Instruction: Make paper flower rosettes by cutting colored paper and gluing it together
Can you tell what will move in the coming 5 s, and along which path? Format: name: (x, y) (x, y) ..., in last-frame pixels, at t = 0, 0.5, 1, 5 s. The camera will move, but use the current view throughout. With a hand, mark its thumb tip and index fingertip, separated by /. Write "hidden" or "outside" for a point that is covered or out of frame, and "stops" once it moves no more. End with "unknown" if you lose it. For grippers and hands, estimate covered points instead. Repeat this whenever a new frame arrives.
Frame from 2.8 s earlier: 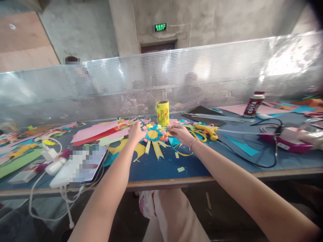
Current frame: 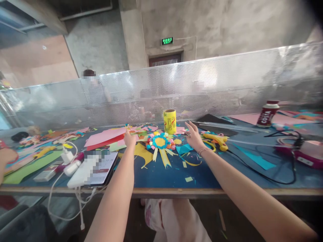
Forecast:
light green paper sheet: (117, 145) (118, 145) (132, 123) (143, 122)
scissors with red and yellow handles: (208, 145) (208, 145) (208, 145) (198, 129)
right hand: (184, 134)/(184, 125) (180, 137)/(176, 138) (177, 139)/(174, 141) (199, 137)/(201, 133)

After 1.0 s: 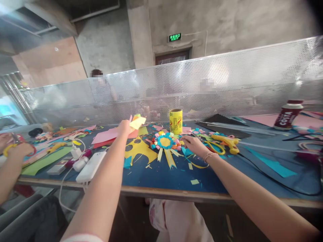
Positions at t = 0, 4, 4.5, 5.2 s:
light green paper sheet: (137, 122) (149, 122) (154, 121) (164, 120)
scissors with red and yellow handles: (212, 145) (206, 130) (201, 127) (189, 134)
left hand: (135, 127)/(131, 123) (147, 129)/(145, 126) unknown
right hand: (183, 140)/(180, 142) (207, 138)/(209, 134) (193, 130)/(202, 131) (184, 136)/(190, 138)

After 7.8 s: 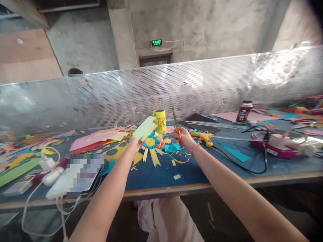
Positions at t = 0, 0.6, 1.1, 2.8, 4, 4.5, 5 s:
light green paper sheet: (145, 129) (139, 122) hidden (141, 120) stops
scissors with red and yellow handles: (177, 128) (172, 132) (169, 135) stops
right hand: (169, 135)/(175, 131) (167, 137)/(173, 135) (164, 139)/(170, 138) (162, 138)/(167, 142) (161, 139)/(168, 143) (161, 139)/(168, 144) (163, 135)/(169, 143)

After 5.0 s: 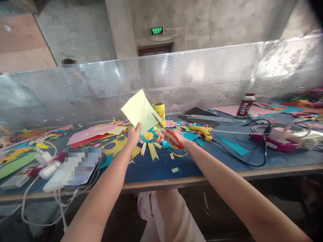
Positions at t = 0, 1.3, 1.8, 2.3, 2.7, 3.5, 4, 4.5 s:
light green paper sheet: (140, 112) hidden (142, 114) (143, 114) (146, 115) (148, 117) (150, 118) (152, 120)

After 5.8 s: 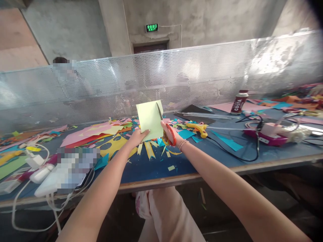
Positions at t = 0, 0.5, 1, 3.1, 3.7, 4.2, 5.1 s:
light green paper sheet: (150, 120) (152, 124) (153, 124) (111, 132) stops
scissors with red and yellow handles: (164, 122) (165, 121) (166, 122) (179, 135) (185, 135) stops
left hand: (150, 131)/(148, 135) (153, 133)/(152, 135) (154, 134)/(153, 134) (138, 129)/(135, 130) (138, 127)/(139, 128) (138, 127)/(139, 118) (145, 135)/(147, 135)
right hand: (160, 121)/(164, 134) (162, 120)/(161, 131) (163, 119)/(163, 131) (179, 130)/(180, 129) (160, 135)/(162, 135) (162, 133)/(163, 137) (155, 131)/(149, 128)

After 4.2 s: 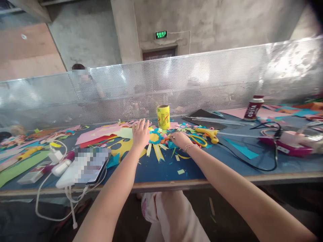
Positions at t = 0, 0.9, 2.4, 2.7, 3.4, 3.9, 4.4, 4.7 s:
small light green paper strip: hidden (157, 127) (169, 125) (169, 126) (171, 128) (167, 129) (165, 131) (164, 132)
left hand: (148, 130)/(149, 121) (154, 138)/(156, 138) (161, 136)/(163, 121) (161, 136)/(164, 121) (143, 123)/(156, 119) (142, 124)/(157, 123) (161, 132)/(161, 130) (161, 133)/(159, 132)
right hand: (171, 137)/(171, 140) (165, 134)/(159, 131) (168, 132)/(166, 123) (168, 133)/(166, 122) (183, 120)/(175, 123) (171, 129)/(172, 125) (170, 129)/(173, 128) (172, 128)/(174, 128)

